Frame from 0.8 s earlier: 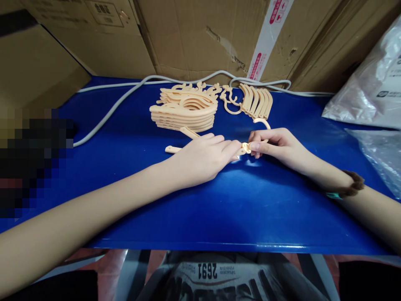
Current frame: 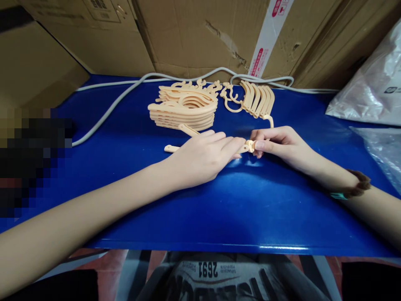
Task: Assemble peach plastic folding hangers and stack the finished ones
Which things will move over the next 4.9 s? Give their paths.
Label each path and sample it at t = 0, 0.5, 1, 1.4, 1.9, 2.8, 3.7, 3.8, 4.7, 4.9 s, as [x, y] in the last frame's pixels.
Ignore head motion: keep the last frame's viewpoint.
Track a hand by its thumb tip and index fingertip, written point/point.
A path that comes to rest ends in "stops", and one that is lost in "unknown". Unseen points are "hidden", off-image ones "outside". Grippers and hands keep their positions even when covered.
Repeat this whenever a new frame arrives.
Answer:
peach plastic hanger hook: [266, 128] [265, 136] [267, 126] [267, 125] [266, 126] [267, 131] [264, 136] [264, 136] [272, 124] [272, 125]
peach plastic hanger arm: [207, 143] [204, 140] [205, 140] [207, 139] [207, 141] [210, 149] [210, 153] [209, 153] [208, 143] [208, 143]
left hand: [241, 155]/[238, 147] [241, 144]/[255, 127] [240, 149]/[244, 136] [239, 148]/[246, 132] [239, 150]/[247, 133] [239, 155]/[250, 139] [240, 163]/[250, 146] [241, 163]/[251, 147] [239, 151]/[243, 133] [240, 151]/[246, 132]
right hand: [252, 146]/[260, 157] [245, 160]/[251, 164] [251, 144]/[260, 156] [255, 138]/[264, 155] [253, 142]/[259, 156] [248, 150]/[252, 160] [245, 158]/[247, 163] [245, 157]/[248, 164] [255, 138]/[263, 153] [254, 138]/[263, 154]

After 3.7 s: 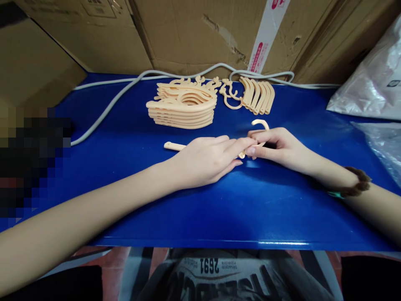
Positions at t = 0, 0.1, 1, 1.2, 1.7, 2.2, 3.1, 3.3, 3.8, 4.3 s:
peach plastic hanger hook: [265, 132] [265, 132] [272, 119] [272, 120] [271, 122] [271, 123] [272, 126] [270, 129] [263, 139] [262, 140]
peach plastic hanger arm: [206, 151] [205, 151] [210, 143] [211, 143] [211, 144] [211, 145] [210, 147] [209, 149] [204, 154] [203, 154]
peach plastic hanger arm: [210, 150] [209, 150] [208, 140] [208, 140] [209, 142] [210, 143] [212, 146] [211, 147] [210, 151] [209, 150]
left hand: [240, 160]/[251, 142] [241, 160]/[251, 144] [240, 147]/[244, 129] [241, 147]/[246, 128] [240, 149]/[248, 131] [240, 150]/[251, 132] [239, 152]/[252, 138] [240, 156]/[250, 145] [245, 167]/[248, 151] [242, 166]/[244, 153]
right hand: [245, 154]/[248, 160] [246, 154]/[248, 160] [255, 133]/[264, 149] [254, 134]/[263, 150] [254, 136]/[261, 153] [254, 138]/[263, 154] [250, 146]/[255, 156] [248, 152]/[256, 159] [242, 162]/[249, 164] [241, 165]/[247, 163]

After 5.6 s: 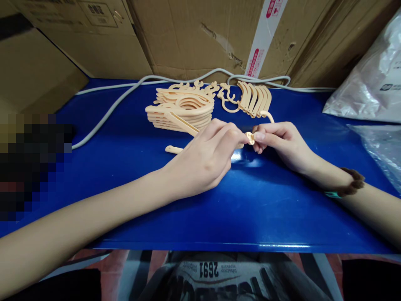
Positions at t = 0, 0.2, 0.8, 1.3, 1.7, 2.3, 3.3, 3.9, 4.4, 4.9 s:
peach plastic hanger hook: [268, 122] [268, 122] [269, 122] [268, 124] [267, 129] [268, 130] [267, 132] [264, 101] [254, 101] [243, 110]
peach plastic hanger arm: [208, 150] [209, 150] [209, 150] [209, 148] [210, 151] [208, 152] [206, 153] [204, 149] [203, 151] [202, 156]
peach plastic hanger arm: [200, 135] [211, 142] [206, 143] [210, 144] [213, 147] [206, 142] [205, 140] [201, 152] [220, 159] [248, 161]
left hand: [228, 149]/[249, 144] [238, 151]/[251, 133] [238, 151]/[240, 140] [239, 151]/[245, 142] [238, 155]/[243, 148] [240, 156]/[241, 148] [233, 154]/[240, 146] [237, 146]/[234, 141] [241, 144]/[234, 146] [244, 144]/[232, 146]
right hand: [252, 136]/[261, 153] [253, 134]/[262, 151] [255, 131]/[264, 151] [256, 136]/[267, 156] [254, 145]/[263, 163] [251, 147]/[261, 162] [247, 155]/[263, 161] [259, 158]/[254, 165] [235, 173]/[229, 165] [239, 159]/[240, 159]

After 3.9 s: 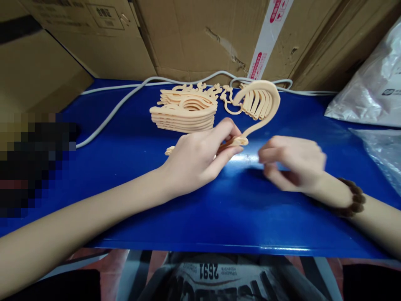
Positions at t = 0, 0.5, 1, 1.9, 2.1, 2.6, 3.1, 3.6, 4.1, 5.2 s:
peach plastic hanger hook: [266, 105] [256, 105] [246, 113] [244, 122] [240, 123] [240, 127] [244, 128] [252, 135] [255, 137] [253, 130]
peach plastic hanger arm: [207, 150] [205, 153] [204, 158] [208, 166] [207, 167] [210, 169] [211, 169] [208, 166] [205, 164] [205, 163]
peach plastic hanger arm: [204, 153] [222, 161] [249, 163] [261, 151] [262, 151] [264, 152] stops
left hand: [239, 148]/[237, 143] [243, 146]/[236, 148] [246, 147]/[234, 147] [242, 146]/[237, 152] [241, 147]/[235, 154] [242, 151]/[236, 155] [244, 153]/[237, 158] [246, 158]/[239, 164] [245, 162]/[239, 167] [246, 153]/[244, 161]
right hand: [261, 161]/[256, 167] [237, 175]/[231, 167] [241, 161]/[241, 161] [243, 148]/[246, 144] [245, 153]/[245, 147] [246, 154]/[243, 146] [243, 152]/[243, 148] [243, 154]/[240, 151] [244, 155]/[243, 153] [244, 152]/[237, 145]

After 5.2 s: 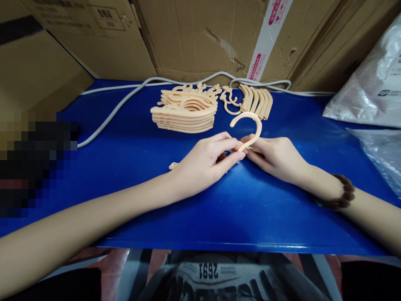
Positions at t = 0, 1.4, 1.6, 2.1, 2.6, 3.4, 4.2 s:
peach plastic hanger hook: [253, 130] [236, 128] [238, 133] [239, 136] [238, 135] [233, 128] [235, 132]
peach plastic hanger arm: [265, 151] [259, 152] [261, 152] [262, 151] [262, 152] [297, 146] [260, 135]
left hand: [246, 152]/[245, 160] [237, 144]/[240, 152] [237, 148]/[239, 152] [235, 148]/[236, 154] [236, 149]/[235, 155] [235, 144]/[235, 146] [240, 151]/[238, 155]
right hand: [244, 151]/[237, 145] [241, 157]/[242, 153] [241, 159]/[241, 153] [242, 159]/[243, 154] [242, 159]/[241, 154] [269, 147]/[278, 147] [251, 136]/[259, 117]

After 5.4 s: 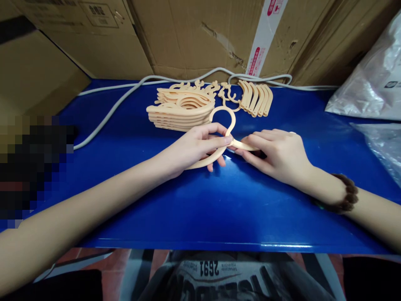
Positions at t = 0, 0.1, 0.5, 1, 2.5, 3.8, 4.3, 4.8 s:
peach plastic hanger hook: [229, 122] [228, 122] [232, 124] [232, 124] [232, 121] [232, 124] [232, 124] [238, 125]
left hand: [234, 139]/[231, 142] [234, 140]/[231, 143] [235, 144]/[233, 146] [235, 144]/[233, 146] [238, 142]/[235, 142] [235, 145]/[238, 147] [236, 144]/[238, 146] [241, 149]/[238, 152]

